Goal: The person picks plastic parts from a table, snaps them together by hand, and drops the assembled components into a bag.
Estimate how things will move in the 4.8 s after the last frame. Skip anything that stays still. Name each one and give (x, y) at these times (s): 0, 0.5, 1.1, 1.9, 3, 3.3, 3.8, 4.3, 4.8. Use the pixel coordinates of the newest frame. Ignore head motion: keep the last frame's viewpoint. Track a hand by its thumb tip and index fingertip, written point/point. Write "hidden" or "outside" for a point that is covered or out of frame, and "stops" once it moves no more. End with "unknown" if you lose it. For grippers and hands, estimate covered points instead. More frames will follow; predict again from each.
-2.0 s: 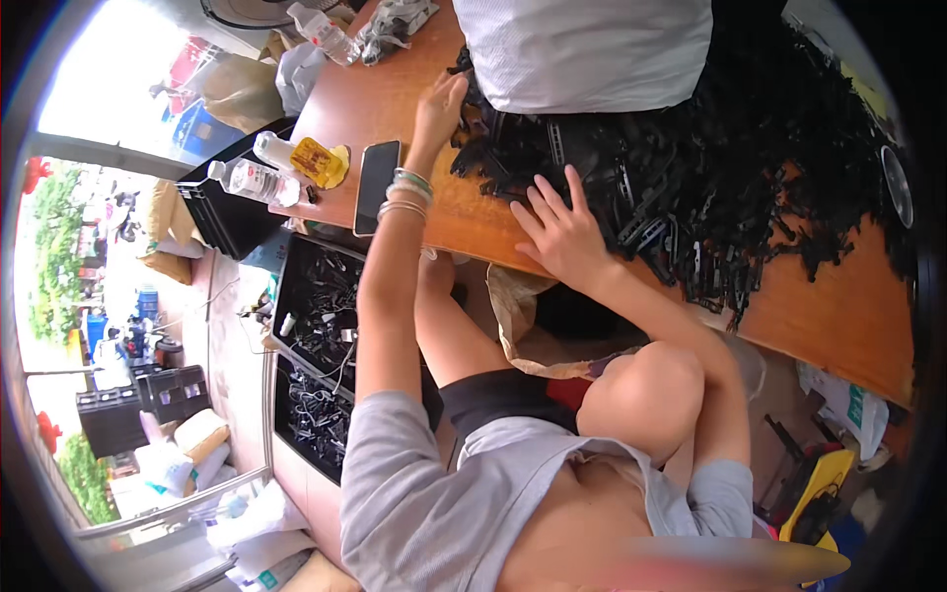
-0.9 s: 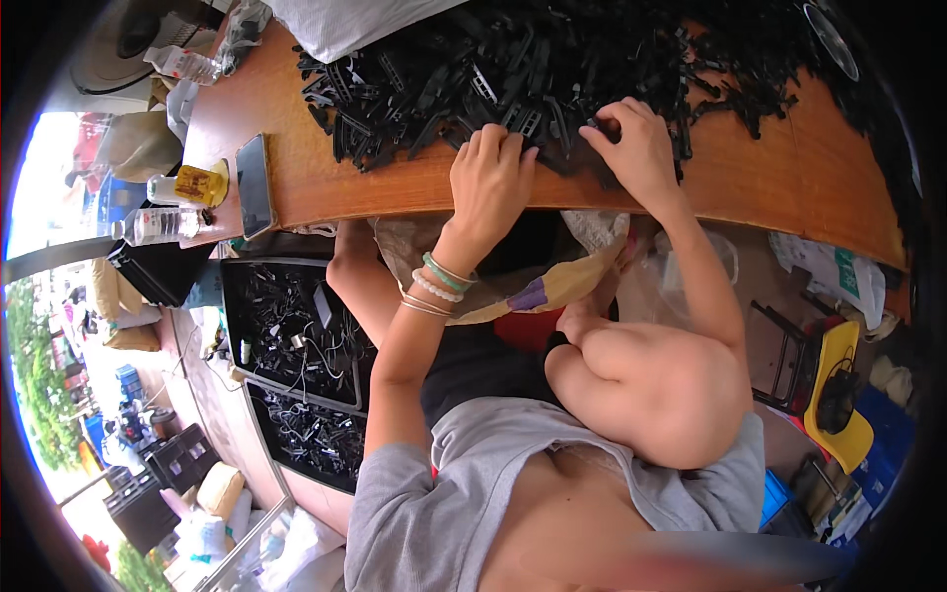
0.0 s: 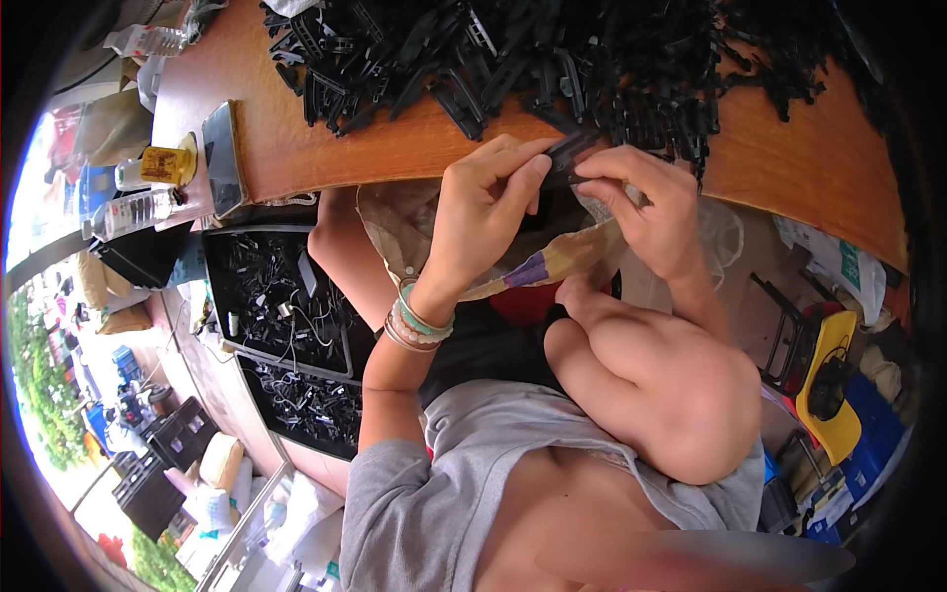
black plastic clip body: (565, 149) (556, 191) (565, 200) (558, 198) hidden hidden hidden hidden hidden
thin black plastic lever: (583, 178) (580, 207) (585, 209) (579, 207) hidden hidden hidden hidden hidden
black plastic clip body: (550, 117) (550, 117) (550, 117) (550, 117) (568, 123) (544, 130) (544, 160) (572, 193) (577, 201)
thin black plastic lever: hidden hidden hidden hidden (663, 168) (662, 180) (623, 191) (600, 210) (597, 208)
left hand: (541, 164)/(551, 151) (551, 214)/(549, 166) (554, 221)/(561, 171) (543, 217)/(550, 181) (542, 144)/(561, 121) (533, 158)/(543, 139) (541, 174)/(540, 163) (581, 230)/(572, 179) (571, 225)/(573, 187)
right hand: (583, 182)/(585, 166) (587, 190)/(592, 146) (584, 212)/(581, 173) (569, 204)/(571, 177) (651, 165)/(656, 151) (652, 175)/(660, 163) (629, 193)/(630, 170) (599, 212)/(594, 196) (597, 210)/(589, 176)

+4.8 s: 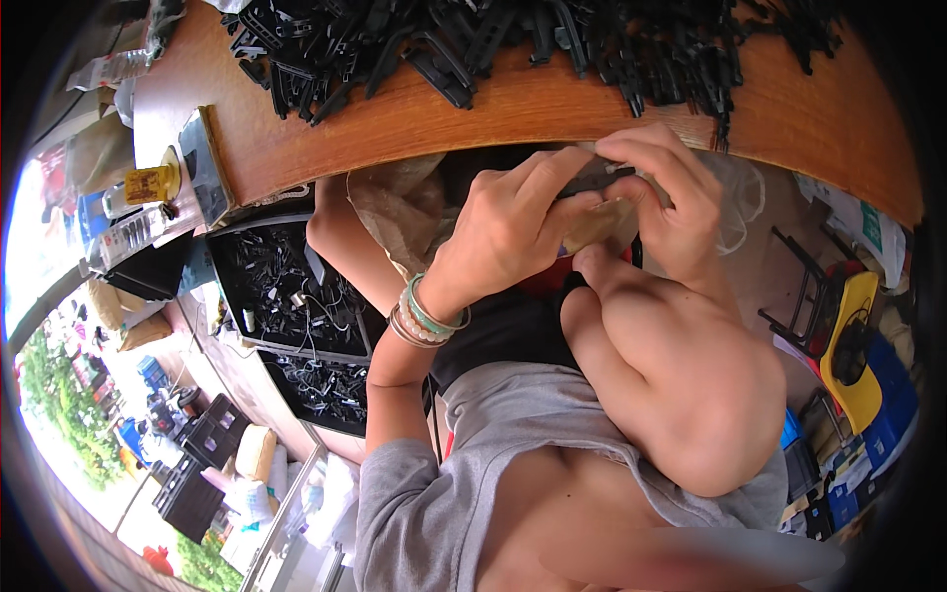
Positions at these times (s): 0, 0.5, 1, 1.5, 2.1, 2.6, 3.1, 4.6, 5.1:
black plastic clip body: (592, 175) (602, 169) (560, 184) hidden hidden hidden hidden hidden hidden
thin black plastic lever: (616, 178) (621, 174) (581, 189) hidden hidden hidden hidden hidden hidden
black plastic clip body: hidden hidden hidden (473, 22) (562, 133) (576, 146) (589, 179) hidden hidden
thin black plastic lever: hidden hidden (724, 131) (730, 138) (594, 188) (598, 167) (613, 192) hidden hidden
black plastic clip body: hidden hidden hidden hidden hidden hidden hidden (473, 90) (553, 118)
left hand: (587, 197)/(585, 154) (597, 194)/(590, 152) (551, 203)/(544, 163) (503, 41)/(487, 12) (536, 130)/(543, 118) (572, 165)/(578, 137) (587, 208)/(583, 157) (457, 107)/(456, 97) (529, 91)/(549, 88)
right hand: (615, 178)/(603, 142) (617, 168)/(616, 137) (598, 189)/(591, 159) (708, 126)/(722, 119) (622, 173)/(601, 155) (608, 169)/(603, 152) (601, 207)/(606, 139) (659, 8)/outside (590, 134)/(581, 119)

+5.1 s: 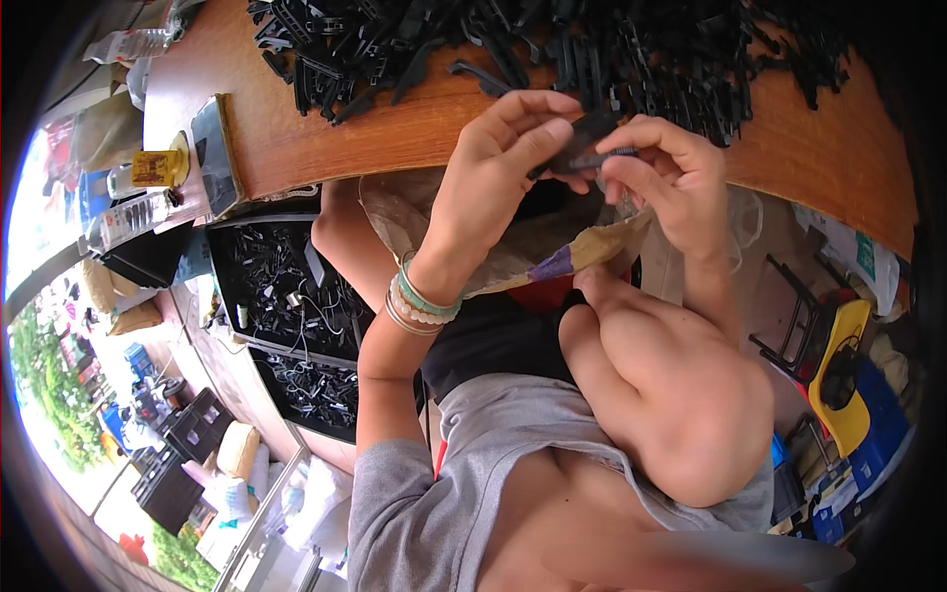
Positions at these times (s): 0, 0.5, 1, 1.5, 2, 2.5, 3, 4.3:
black plastic clip body: (574, 142) (594, 164) (585, 192) hidden hidden hidden hidden hidden
thin black plastic lever: (604, 157) (617, 185) (610, 199) hidden hidden hidden hidden hidden
black plastic clip body: (482, 77) (482, 77) (482, 77) (518, 100) (565, 98) (590, 125) (604, 156) hidden
thin black plastic lever: hidden hidden hidden (655, 70) (645, 107) (627, 162) (628, 178) hidden
left hand: (555, 114)/(572, 113) (584, 192)/(579, 145) (570, 213)/(569, 168) (483, 105)/(493, 85) (551, 118)/(555, 105) (565, 138)/(587, 128) (594, 205)/(593, 141) (493, 97)/(516, 71)
right hand: (610, 160)/(602, 146) (608, 169)/(615, 135) (597, 191)/(599, 159) (629, 54)/(648, 47) (652, 119)/(647, 85) (614, 171)/(613, 151) (610, 178)/(624, 159) (616, 123)/(626, 106)

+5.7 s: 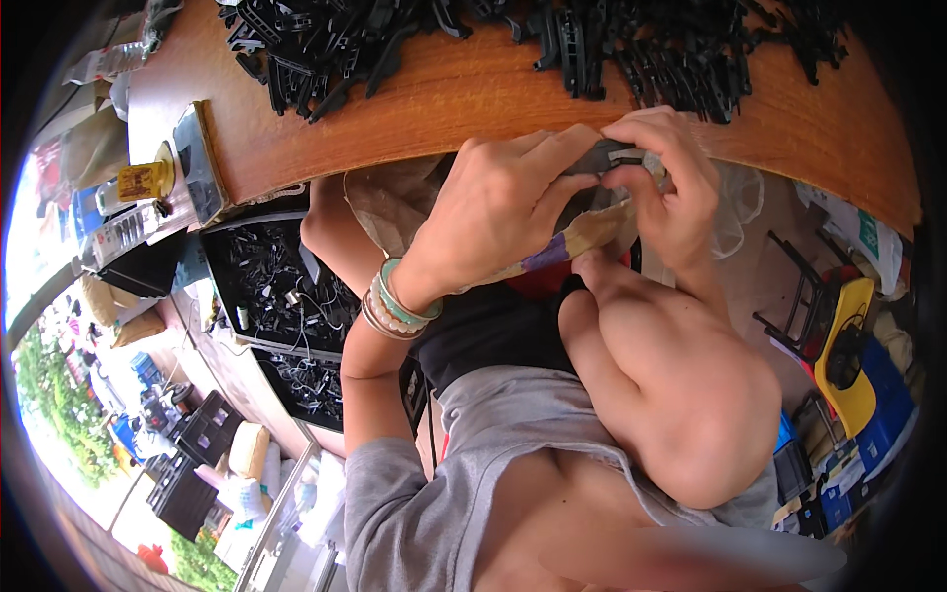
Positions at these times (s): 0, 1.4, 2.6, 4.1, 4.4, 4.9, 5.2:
black plastic clip body: hidden (545, 160) (572, 170) hidden hidden hidden hidden
black plastic clip body: hidden (531, 38) (531, 38) (575, 153) (583, 159) (560, 176) (546, 192)
thin black plastic lever: hidden hidden hidden (610, 169) (614, 162) (585, 179) (569, 194)
left hand: (581, 181)/(592, 133) (530, 124)/(565, 117) (568, 200)/(563, 152) (566, 178)/(571, 132) (576, 181)/(578, 140) (553, 200)/(551, 161) (530, 215)/(528, 177)
right hand: (599, 168)/(607, 125) (603, 182)/(585, 161) (583, 181)/(588, 146) (604, 150)/(609, 116) (606, 164)/(607, 129) (578, 202)/(574, 154) (574, 195)/(572, 156)

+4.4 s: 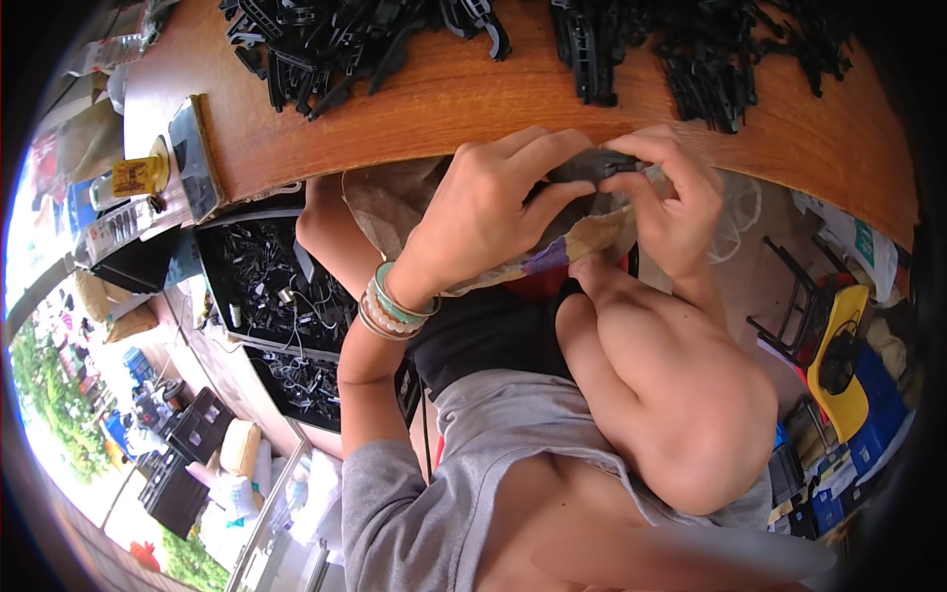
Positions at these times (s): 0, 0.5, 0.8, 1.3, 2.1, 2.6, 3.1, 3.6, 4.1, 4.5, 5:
black plastic clip body: (589, 166) (565, 183) (551, 198) hidden hidden hidden hidden hidden hidden hidden hidden
thin black plastic lever: (618, 169) (589, 184) (572, 200) hidden hidden hidden hidden hidden hidden hidden hidden
black plastic clip body: hidden hidden hidden (562, 26) (567, 107) (604, 135) (598, 169) hidden hidden hidden hidden
thin black plastic lever: hidden hidden hidden (647, 106) (617, 152) (624, 156) (627, 169) hidden hidden hidden hidden
black plastic clip body: hidden hidden hidden hidden hidden hidden hidden hidden (570, 65) (591, 103) (612, 142)
thin black plastic lever: hidden hidden hidden hidden hidden hidden hidden (713, 112) (681, 97) (647, 143) (629, 167)
left hand: (580, 187)/(584, 146) (556, 205)/(555, 166) (532, 220)/(530, 181) (547, 58)/(571, 34) (562, 87)/(566, 87) (591, 175)/(595, 121) (595, 192)/(604, 143) (591, 112)/(594, 83) (549, 80)/(552, 64) (568, 113)/(575, 104) (595, 193)/(609, 129)
right hand: (609, 170)/(613, 136) (580, 208)/(578, 160) (576, 200)/(576, 161) (638, 110)/(655, 110) (640, 159)/(642, 140) (626, 156)/(637, 131) (610, 177)/(627, 142) (692, 99)/(703, 85) (679, 100)/(685, 79) (643, 159)/(664, 126) (626, 155)/(642, 145)

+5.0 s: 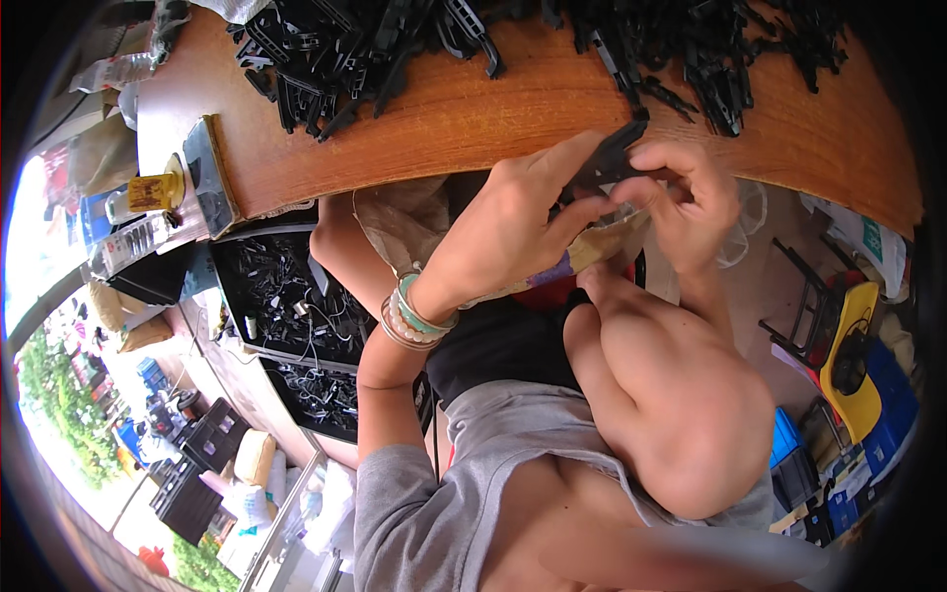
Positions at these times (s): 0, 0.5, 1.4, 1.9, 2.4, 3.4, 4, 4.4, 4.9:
black plastic clip body: (607, 154) (599, 175) hidden hidden hidden hidden hidden hidden hidden
black plastic clip body: hidden hidden hidden (467, 37) (571, 103) (573, 148) (582, 176) hidden hidden
thin black plastic lever: (669, 96) (669, 96) (678, 99) (609, 142) (611, 143) (605, 168) (614, 179) hidden hidden
left hand: (592, 204)/(603, 142) (581, 203)/(594, 152) (584, 80)/(593, 65) (475, 33)/(461, 2) (557, 144)/(550, 117) (574, 164)/(572, 133) (571, 200)/(579, 155) (517, 202)/(512, 176) (516, 93)/(515, 84)
right hand: (622, 166)/(636, 156) (616, 175)/(614, 134) (673, 101)/(677, 87) (614, 149)/(608, 125) (617, 139)/(612, 118) (597, 163)/(608, 148) (596, 183)/(600, 149) (593, 171)/(604, 144) (665, 128)/(684, 80)

